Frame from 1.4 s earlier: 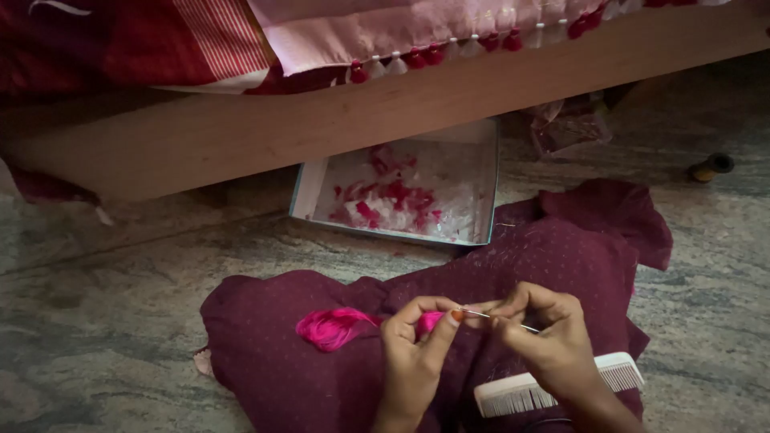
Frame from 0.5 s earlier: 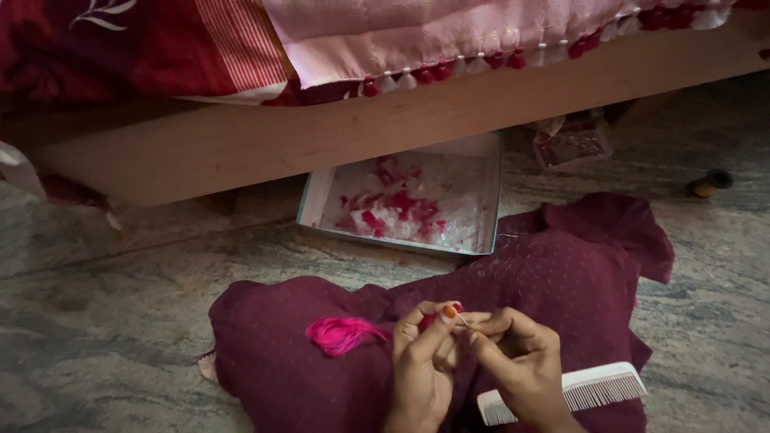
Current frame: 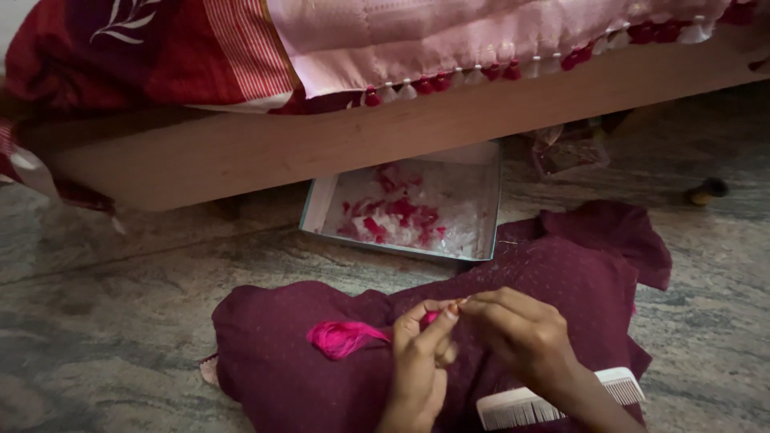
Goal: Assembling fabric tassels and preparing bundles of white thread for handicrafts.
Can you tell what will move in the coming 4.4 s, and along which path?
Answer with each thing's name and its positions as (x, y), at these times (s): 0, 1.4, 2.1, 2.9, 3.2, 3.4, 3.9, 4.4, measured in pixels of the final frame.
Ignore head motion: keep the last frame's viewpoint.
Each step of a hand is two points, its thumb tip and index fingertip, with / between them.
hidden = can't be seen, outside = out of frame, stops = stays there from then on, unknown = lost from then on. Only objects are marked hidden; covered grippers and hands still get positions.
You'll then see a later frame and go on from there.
bright pink thread bundle: (363, 334) (372, 339) (378, 335) (380, 336) (393, 338) (404, 328) (430, 316) (425, 315)
left hand: (449, 308)/(453, 307) (462, 318)/(466, 317) (481, 333)/(473, 318) (498, 342)/(473, 325) (522, 305)/(513, 314) (552, 290)/(551, 291) (552, 312)/(548, 304) (529, 305)/(535, 308)
right hand: (476, 316)/(466, 303) (480, 326)/(468, 310) (483, 325)/(473, 323) (490, 318)/(487, 317) (543, 301)/(532, 290) (567, 324)/(558, 311) (569, 324)/(567, 317) (552, 321)/(551, 313)

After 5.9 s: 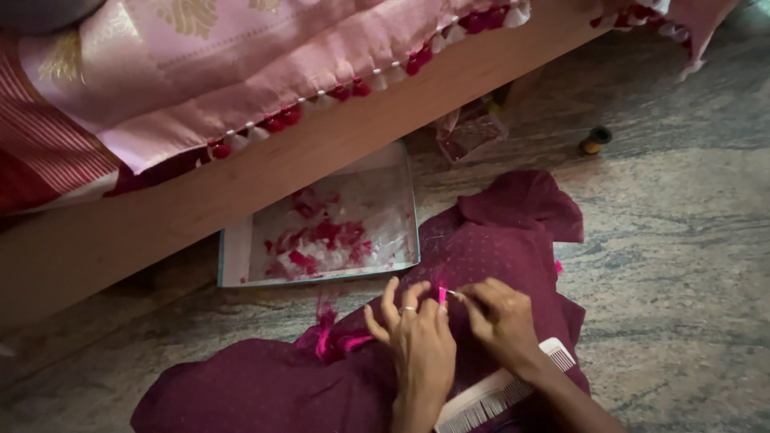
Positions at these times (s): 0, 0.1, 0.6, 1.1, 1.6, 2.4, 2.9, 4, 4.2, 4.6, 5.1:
bright pink thread bundle: (356, 342) (352, 339) (350, 331) (341, 333) (342, 334) (491, 243) (514, 198) (494, 250) stops
metal needle: (455, 293) (455, 286) (459, 287) (444, 300) (438, 304) (502, 229) (516, 203) (467, 316) (467, 318) (465, 317) (474, 303)
left hand: (443, 307)/(439, 313) (446, 312)/(443, 321) (450, 328)/(423, 304) (407, 293)/(405, 293) (429, 302)/(427, 308) (489, 260)/(486, 263) (458, 226)/(470, 245) (485, 271)/(488, 279) (476, 264)/(482, 279) (445, 308)/(451, 306) (454, 329)/(454, 336)
right hand: (464, 296)/(461, 289) (467, 291)/(464, 283) (468, 293)/(468, 286) (452, 306)/(450, 298) (447, 309)/(446, 299) (508, 231)/(537, 242) (524, 209)/(545, 219) (480, 319)/(477, 311) (477, 326)/(475, 318) (474, 326)/(472, 318) (489, 316)/(482, 303)

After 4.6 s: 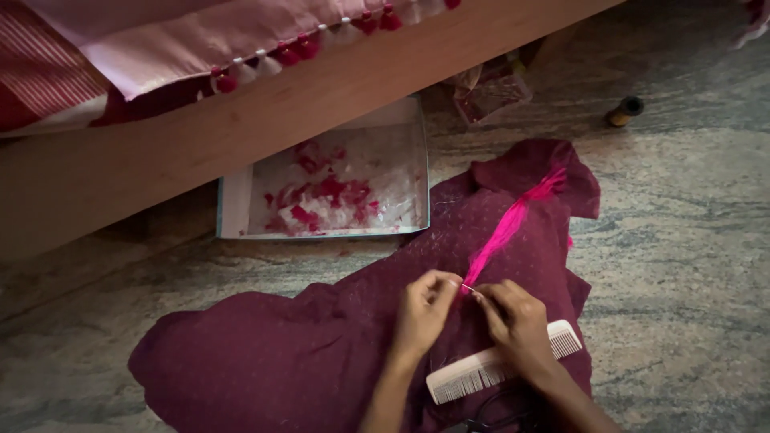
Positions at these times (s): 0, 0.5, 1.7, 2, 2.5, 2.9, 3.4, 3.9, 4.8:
bright pink thread bundle: (508, 225) (509, 228) (491, 238) (471, 245) (470, 243) (475, 258) (457, 292) (491, 247) (473, 247)
metal needle: (470, 289) (481, 276) (468, 306) (460, 309) (455, 306) (481, 257) (483, 257) (485, 281) (474, 284)
left hand: (451, 278)/(457, 277) (458, 299)/(457, 306) (493, 252)/(497, 263) (459, 252)/(474, 268) (447, 301)/(444, 304) (441, 327)/(441, 333) (395, 392)/(395, 404) (498, 255)/(500, 265) (465, 267)/(474, 276)
right hand: (479, 298)/(478, 290) (495, 290)/(490, 276) (478, 315)/(481, 309) (469, 319)/(470, 311) (462, 314)/(461, 305) (492, 266)/(491, 258) (493, 264)/(497, 257) (497, 288)/(498, 278) (485, 293)/(481, 280)

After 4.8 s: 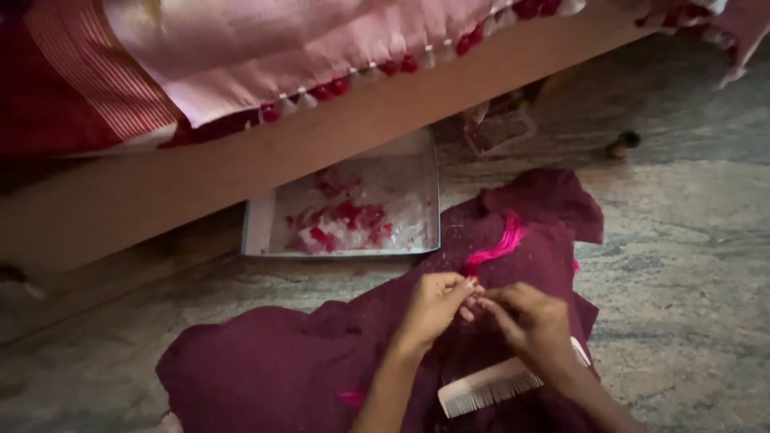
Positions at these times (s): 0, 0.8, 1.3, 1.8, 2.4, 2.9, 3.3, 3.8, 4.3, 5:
bright pink thread bundle: (479, 262) (551, 213) (539, 234) (560, 233) (537, 212) (562, 199) (547, 245) (514, 263) (499, 278) (485, 279)
metal needle: (480, 297) (580, 143) hidden hidden hidden (589, 84) (518, 201) (461, 296) hidden hidden
cream plastic comb: (508, 380) (508, 380) (508, 380) (508, 380) (508, 380) (511, 397) (583, 221) (474, 278) (583, 192) (526, 209)
left hand: (471, 281)/(480, 290) (429, 278)/(432, 280) (558, 162)/(570, 141) (546, 190)/(549, 180) (551, 173)/(560, 146) (585, 119)/(589, 113) (510, 283)/(517, 282) (459, 305)/(467, 305) (444, 322)/(450, 323) (436, 326)/(442, 326)
right hand: (490, 306)/(487, 293) (614, 117)/(603, 108) (587, 140)/(582, 134) (571, 128)/(568, 136) (563, 141)/(565, 128) (535, 388)/(527, 379) (607, 273)/(595, 275) (529, 289)/(507, 276) (582, 227)/(581, 232) (545, 246)/(546, 227)

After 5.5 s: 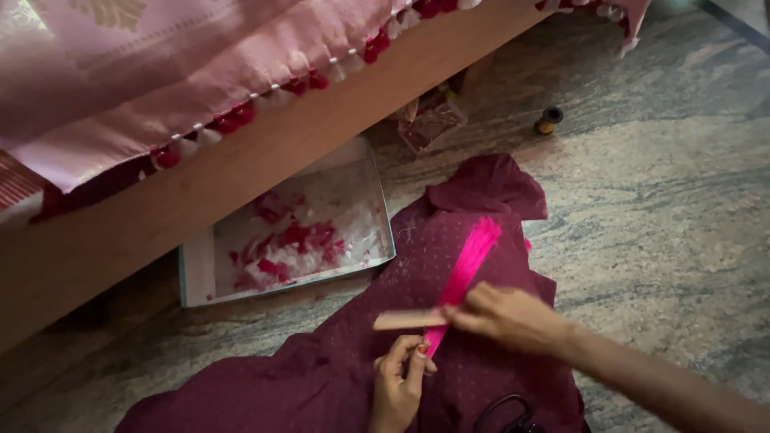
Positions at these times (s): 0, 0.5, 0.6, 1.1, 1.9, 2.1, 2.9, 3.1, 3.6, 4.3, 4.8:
bright pink thread bundle: (461, 279) (451, 291) (449, 295) (448, 297) (443, 301) (446, 295) (436, 304) (441, 292) (453, 280) (565, 173) (495, 252)
metal needle: hidden (409, 334) (409, 336) (404, 342) (405, 352) (400, 362) (399, 364) (397, 368) (421, 313) (543, 80) hidden
cream plastic comb: (423, 319) (497, 188) (464, 225) (462, 213) (463, 204) (438, 316) (486, 256) (449, 316) (596, 219) (721, 292) (482, 283)
left hand: (423, 345)/(428, 343) (406, 344)/(412, 339) (407, 345)/(411, 334) (403, 346)/(400, 326) (406, 351)/(403, 332) (403, 351)/(400, 334) (403, 353)/(400, 339) (402, 349)/(399, 336) (426, 302)/(421, 294) (557, 104)/(577, 95) (451, 294)/(462, 282)
right hand: (476, 312)/(442, 313) (521, 225)/(520, 199) (501, 256)/(487, 236) (500, 244)/(487, 225) (495, 243)/(480, 220) (491, 313)/(456, 314) (533, 277)/(513, 261) (504, 319)/(482, 311) (601, 248)/(597, 234) (709, 292)/(710, 294) (529, 316)/(521, 288)

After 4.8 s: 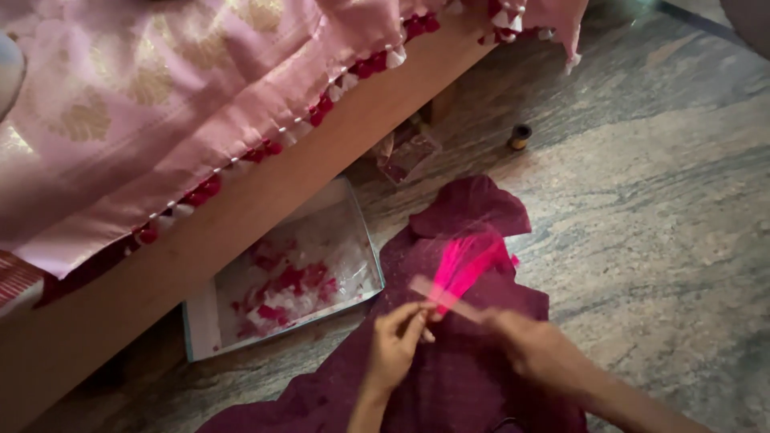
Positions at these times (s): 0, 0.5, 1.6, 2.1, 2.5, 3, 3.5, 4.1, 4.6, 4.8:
bright pink thread bundle: (464, 269) (432, 299) (433, 297) (429, 302) (426, 304) (422, 310) (429, 310) (364, 325) (260, 348) hidden
metal needle: hidden hidden hidden hidden hidden hidden (371, 345) (312, 318) (221, 277) (206, 280)
cream plastic comb: (452, 302) (483, 258) (501, 235) (505, 232) (514, 230) (500, 251) (558, 242) hidden hidden hidden
left hand: (427, 315)/(437, 301) (379, 355)/(387, 345) (387, 361)/(393, 346) (378, 365)/(382, 351) (376, 366)/(381, 349) (370, 361)/(370, 343) (374, 363)/(374, 348) (218, 370)/(227, 348) (157, 298)/(161, 275) (141, 264)/(152, 254)
right hand: (506, 328)/(496, 301) (526, 294)/(519, 278) (511, 274)/(509, 261) (517, 273)/(514, 261) (521, 280)/(517, 283) (522, 301)/(514, 276) (568, 259)/(561, 258) (454, 293)/(454, 277) (237, 290)/(231, 286) (234, 291)/(225, 273)

